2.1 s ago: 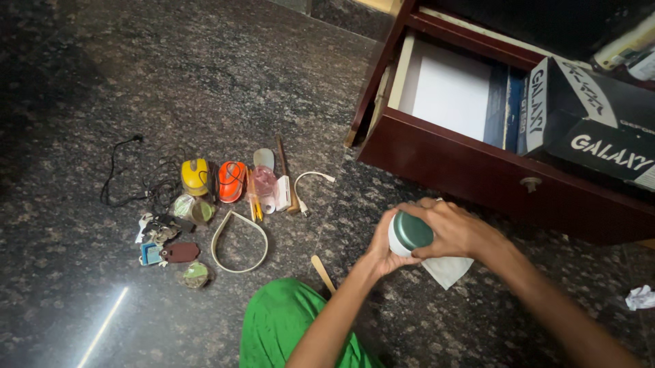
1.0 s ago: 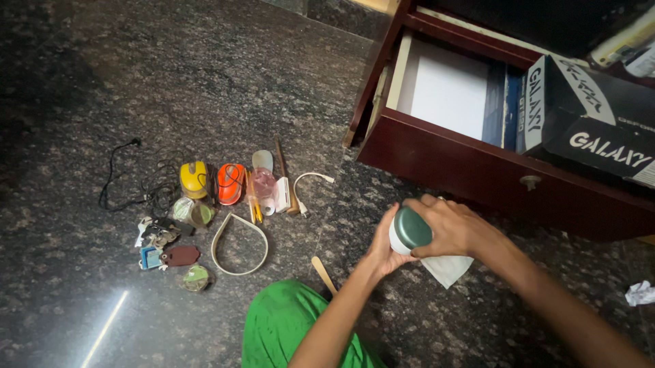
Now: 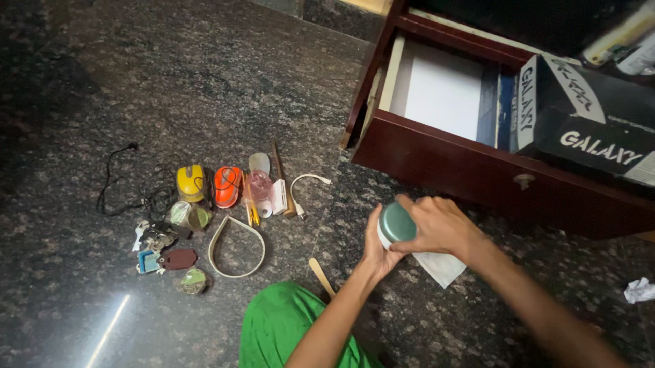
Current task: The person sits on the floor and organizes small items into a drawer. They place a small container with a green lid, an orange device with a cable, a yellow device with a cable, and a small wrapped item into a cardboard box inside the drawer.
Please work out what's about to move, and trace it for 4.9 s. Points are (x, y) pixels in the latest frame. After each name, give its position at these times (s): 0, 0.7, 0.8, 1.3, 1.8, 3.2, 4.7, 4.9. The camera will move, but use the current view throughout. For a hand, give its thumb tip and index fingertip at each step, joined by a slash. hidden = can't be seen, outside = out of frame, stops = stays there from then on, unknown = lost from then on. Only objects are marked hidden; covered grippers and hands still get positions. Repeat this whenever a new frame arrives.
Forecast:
white jar with green lid: (396, 226) (401, 235) (400, 232) (394, 228) (405, 233) (468, 262) (634, 130) (630, 129)
left hand: (376, 205)/(407, 210) (385, 211)/(412, 217) (383, 209)/(407, 215) (378, 216)/(403, 218) (388, 212)/(418, 219) (433, 240)/(434, 221) (546, 34)/outside (546, 30)/outside
right hand: (397, 249)/(406, 207) (393, 254)/(392, 207) (389, 246)/(397, 205) (378, 239)/(408, 206) (403, 251)/(415, 207) (457, 270)/(469, 229) (610, 141)/(644, 111) (607, 143)/(639, 118)

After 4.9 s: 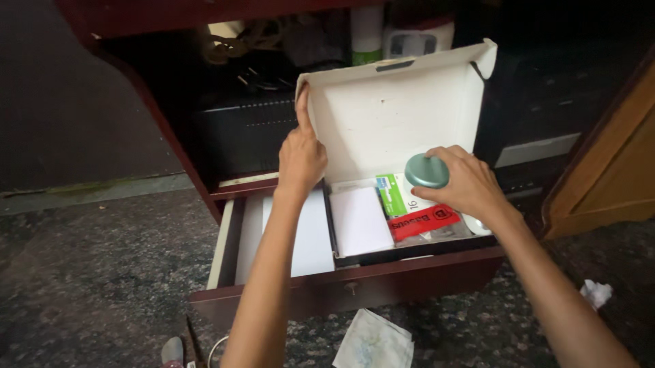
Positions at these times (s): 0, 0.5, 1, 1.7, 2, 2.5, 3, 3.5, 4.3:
white jar with green lid: (426, 176) (423, 179) (422, 179) (420, 179) (420, 179) (418, 178) (415, 181) (358, 179) (359, 184)
black Galaxy cardboard box: (404, 176) (403, 176) (410, 180) (423, 193) (413, 195) (411, 173) (395, 170) (408, 169) (412, 167)
left hand: (311, 144)/(299, 86) (310, 145)/(299, 85) (319, 185)/(323, 169) (397, 202)/(408, 165) (388, 225)/(411, 196) (345, 118)/(324, 109) (317, 143)/(307, 156) (323, 161)/(317, 161) (343, 165)/(327, 148)
right hand: (414, 197)/(430, 162) (428, 175)/(428, 167) (437, 179)/(428, 165) (426, 194)/(433, 173) (425, 199)/(429, 180) (420, 206)/(430, 167) (398, 197)/(436, 155) (342, 200)/(362, 158) (361, 218)/(397, 163)

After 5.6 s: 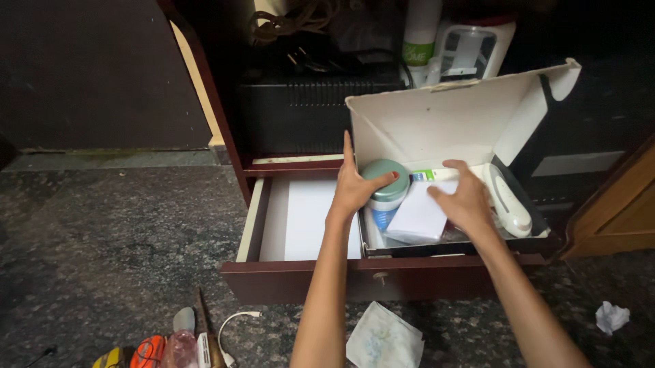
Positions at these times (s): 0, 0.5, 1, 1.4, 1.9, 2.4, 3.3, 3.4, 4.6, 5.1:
black Galaxy cardboard box: (450, 172) (457, 178) (462, 177) (462, 178) (459, 182) (459, 199) (449, 209) (448, 210) (450, 172) (457, 175)
white wrapped paper packet: (421, 212) (403, 231) (416, 217) (395, 222) (412, 226) (412, 226) (412, 226) (412, 226) (412, 226) (457, 175)
left hand: (397, 179)/(345, 132) (390, 181)/(348, 137) (393, 180)/(358, 139) (393, 178)/(376, 149) (387, 177)/(370, 153) (379, 224)/(359, 160) (392, 208)/(371, 187) (392, 207)/(371, 188) (384, 197)/(361, 191) (385, 197)/(357, 190)
right hand: (430, 193)/(446, 166) (385, 214)/(398, 158) (440, 228)/(413, 202) (416, 238)/(403, 206) (447, 182)/(453, 159) (479, 234)/(451, 206) (446, 275)/(432, 237) (446, 274)/(432, 238) (425, 147)/(423, 95) (505, 184)/(494, 175)

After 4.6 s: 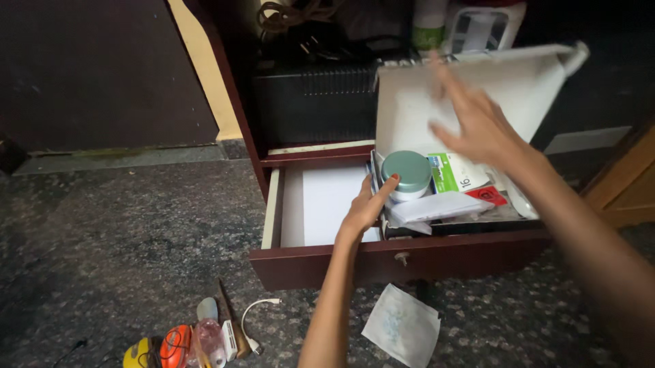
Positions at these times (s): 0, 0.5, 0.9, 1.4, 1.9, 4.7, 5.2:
white jar with green lid: (406, 177) (406, 180) (405, 178) (406, 179) (404, 176) hidden (411, 157)
white wrapped paper packet: (438, 209) (471, 156) (455, 170) (456, 187) (453, 188) hidden (458, 171)
small pink and white box: (228, 338) (228, 338) (228, 338) (228, 338) (228, 338) (228, 338) (256, 328)
left hand: (395, 181)/(370, 177) (396, 181)/(367, 176) (395, 180)/(367, 175) (396, 181)/(366, 175) (397, 179)/(367, 174) (194, 315)/(196, 304) (243, 303)/(237, 297)
right hand: (436, 132)/(435, 81) (514, 167)/(502, 158) (450, 193)/(453, 176) (451, 191)/(457, 146) (450, 166)/(443, 155) unknown

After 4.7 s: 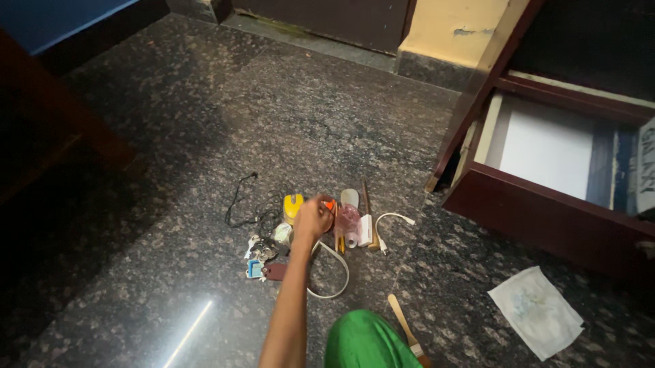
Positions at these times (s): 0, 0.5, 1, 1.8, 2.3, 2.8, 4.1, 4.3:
small pink and white box: (365, 230) (385, 241) (403, 251) (432, 263) stops
orange wired mouse: (329, 210) (329, 210) (329, 210) (324, 206) (332, 208) (376, 181) outside outside
left hand: (328, 209)/(331, 201) (359, 221)/(354, 214) (395, 243)/(400, 233) (332, 210)/(328, 199) (332, 214)/(317, 195) (357, 175)/(336, 153) (541, 295)/(533, 286) (538, 274)/(538, 276)

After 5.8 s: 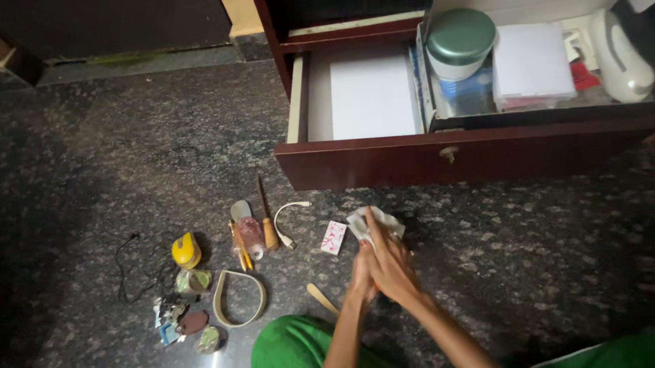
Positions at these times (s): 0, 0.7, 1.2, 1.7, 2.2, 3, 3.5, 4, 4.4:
orange wired mouse: hidden (385, 258) (369, 247) (353, 238) (396, 250) (413, 237) (445, 275) (414, 260) (402, 288)
stained white wipe: (377, 224) (405, 251) (366, 239) (354, 275) (441, 279) stops
left hand: (362, 243)/(376, 236) (350, 225)/(345, 211) (357, 234)/(372, 222) (337, 232)/(349, 214) (385, 229)/(389, 211) (407, 259)/(407, 215) (433, 290)/(451, 251) (403, 276)/(419, 229) (413, 268)/(421, 236)
right hand: (365, 248)/(365, 222) (410, 258)/(397, 248) (378, 264)/(372, 239) (382, 296)/(367, 289) (417, 267)/(416, 220) (406, 233)/(405, 208) (449, 260)/(463, 257) (512, 193)/(510, 199) (486, 194)/(479, 200)

